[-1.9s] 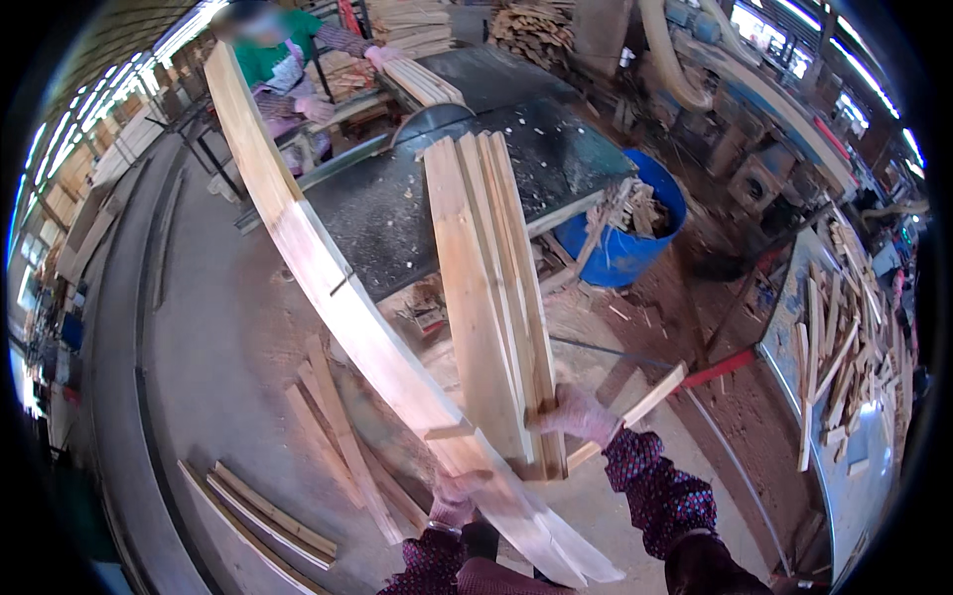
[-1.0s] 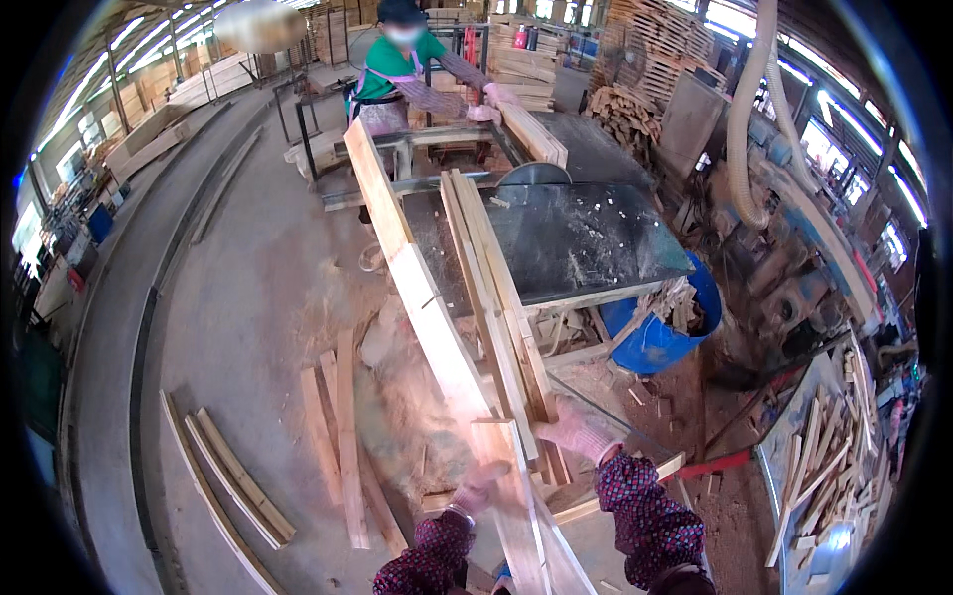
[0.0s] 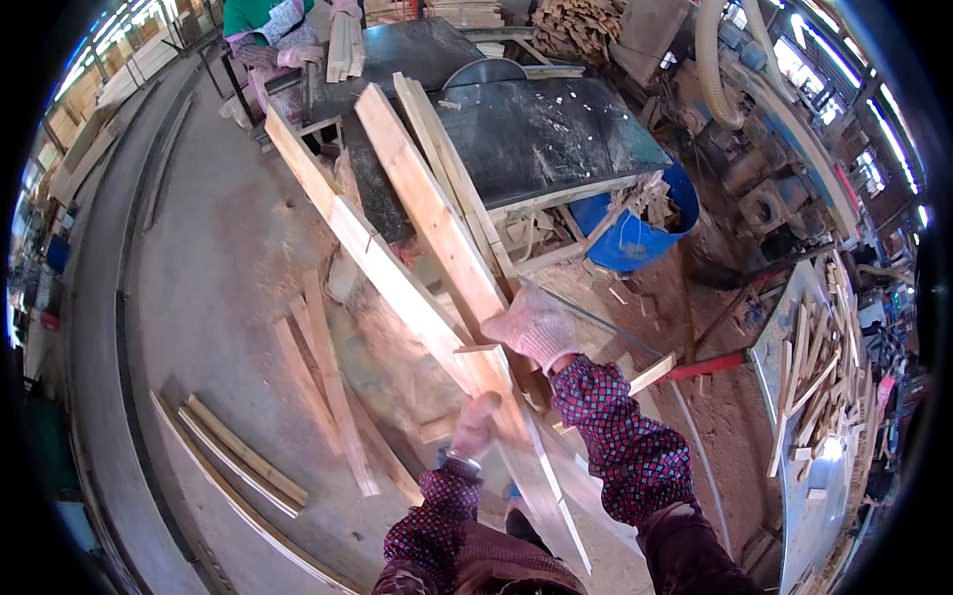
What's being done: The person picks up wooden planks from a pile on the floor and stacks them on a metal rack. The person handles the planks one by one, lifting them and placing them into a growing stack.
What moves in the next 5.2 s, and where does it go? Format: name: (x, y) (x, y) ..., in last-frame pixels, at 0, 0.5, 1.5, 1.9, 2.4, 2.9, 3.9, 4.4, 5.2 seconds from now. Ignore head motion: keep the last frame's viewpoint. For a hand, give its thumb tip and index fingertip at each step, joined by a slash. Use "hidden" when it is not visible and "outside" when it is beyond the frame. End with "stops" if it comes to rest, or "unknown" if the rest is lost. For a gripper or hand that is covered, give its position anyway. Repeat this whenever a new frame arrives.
long and short wooden plank pair: (435, 330) (448, 321) (452, 294) (428, 242) (411, 276) (413, 289) (363, 473) (300, 525) (322, 489)
bundle of sawn wooden planks: (447, 208) (442, 220) (441, 188) (437, 193) (406, 162) stops
left hand: (493, 397)/(502, 375) (495, 384)/(501, 364) (485, 370)/(488, 347) (443, 273)/(452, 259) (401, 256)/(410, 248) (426, 279)/(428, 267) (311, 502)/(313, 404) (280, 547)/(254, 466) (334, 484)/(286, 461)
right hand: (489, 326)/(515, 309) (502, 297)/(509, 284) (486, 276)/(477, 261) (460, 195)/(448, 208) (462, 219)/(480, 206) (493, 246)/(500, 235) (604, 537)/(589, 491) (474, 557)/(459, 538) (457, 459)/(465, 450)

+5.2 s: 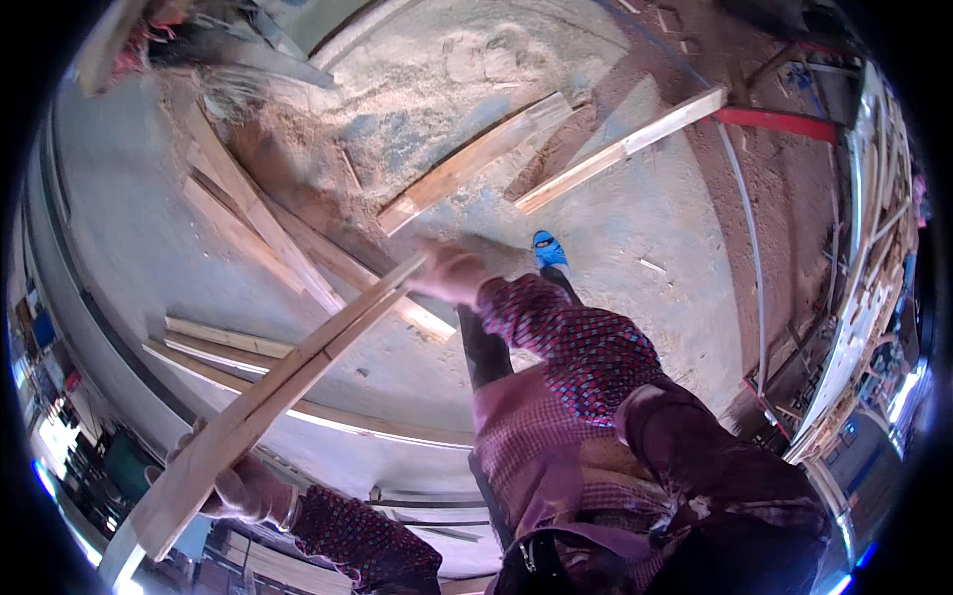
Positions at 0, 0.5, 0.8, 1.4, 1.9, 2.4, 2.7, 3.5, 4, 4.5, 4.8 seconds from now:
long and short wooden plank pair: (238, 428) (310, 409) (347, 407) (390, 410) (391, 498) (356, 536) (286, 511) (269, 296) (189, 258) stops
pale wooden plank: (622, 149) (601, 155) (573, 159) (457, 172) (425, 238) (361, 369) (338, 450) (333, 308) (299, 287) stops
brownish wooden plank: (474, 158) (474, 158) (474, 158) (436, 164) (403, 224) (327, 369) (309, 445) (339, 288) (321, 250) stops
left hand: (210, 469)/(164, 452) (237, 498)/(232, 493) (298, 495)/(283, 522) (363, 519)/(334, 518) (418, 483)/(405, 486) (368, 487)/(357, 489) (328, 508)/(316, 492) (373, 323)/(374, 305) (317, 348)/(321, 331) (193, 410)/(205, 405) (136, 384)/(150, 373)
right hand: (415, 275)/(428, 252) (590, 164)/(603, 150) (562, 158)/(574, 142) (478, 160)/(453, 139) (492, 224)/(476, 181) (452, 355)/(426, 309) (430, 462)/(405, 429) (373, 352)/(392, 299) (306, 360)/(322, 322) (195, 384)/(210, 348) (199, 356)/(220, 330)

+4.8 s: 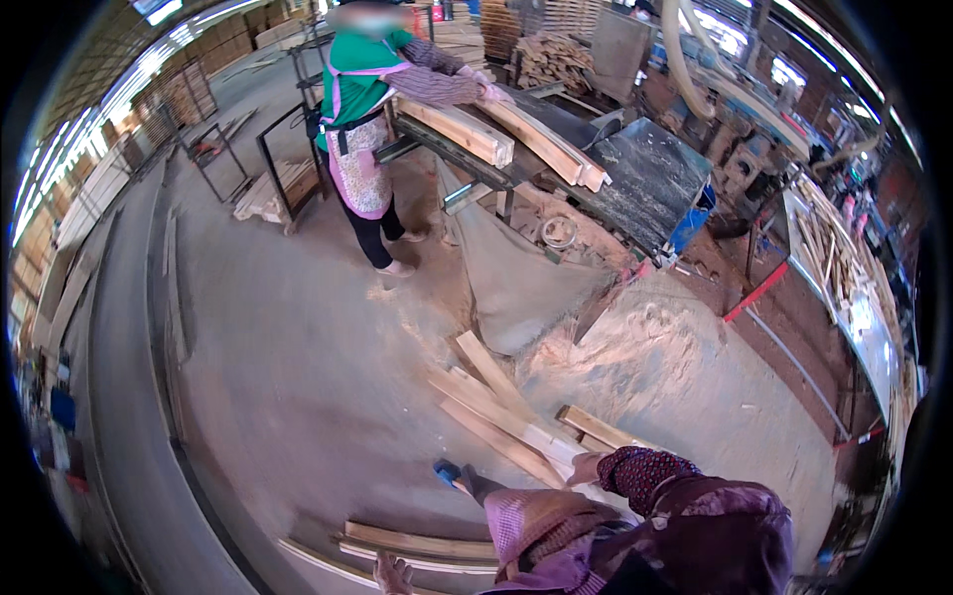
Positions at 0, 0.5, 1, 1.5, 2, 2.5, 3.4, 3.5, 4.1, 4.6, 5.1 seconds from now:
left hand: (379, 554)/(385, 552) (317, 495)/(318, 505) (217, 392)/(223, 399) (213, 366)/(216, 377) (195, 340)/(203, 345) (211, 245)/(216, 245) (195, 252)/(201, 252) (194, 254)/(200, 255) (179, 234)/(182, 236) (192, 217)/(193, 224) (236, 167)/(239, 172)
right hand: (567, 487)/(579, 470) (366, 395)/(385, 387) (346, 413)/(374, 416) (283, 292)/(299, 288) (243, 139)/(252, 135) (262, 112)/(266, 106) (239, 206)/(247, 209) (235, 214)/(243, 218) (213, 225)/(218, 233) (236, 217)/(241, 221) (234, 187)/(239, 192)

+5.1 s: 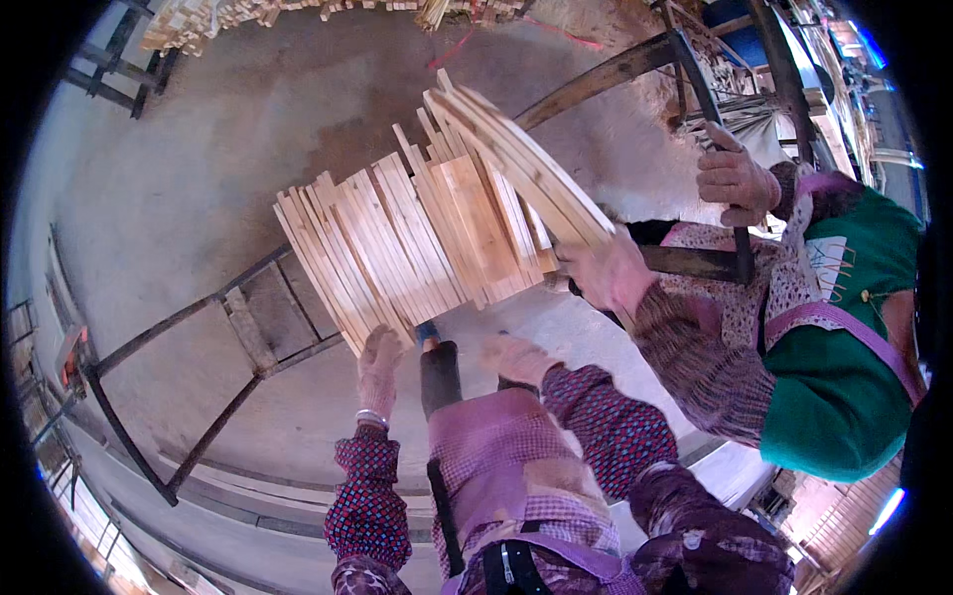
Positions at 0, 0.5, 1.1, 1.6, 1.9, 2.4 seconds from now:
bunch of short wooden boards: (476, 216) (476, 216) (476, 216) (476, 214) (489, 203) (500, 196)
narrow wooden slat: (455, 113) (455, 113) (455, 113) (455, 113) (481, 108) (469, 108)
left hand: (387, 339)/(391, 331) (447, 405)/(448, 386) (461, 302)/(450, 293) (494, 246)/(456, 249) (502, 234)/(480, 245) (546, 242)/(499, 235)
right hand: (485, 363)/(487, 351) (479, 384)/(479, 375) (490, 294)/(489, 283) (460, 105)/(471, 100) (475, 98)/(473, 96) (459, 98)/(473, 92)

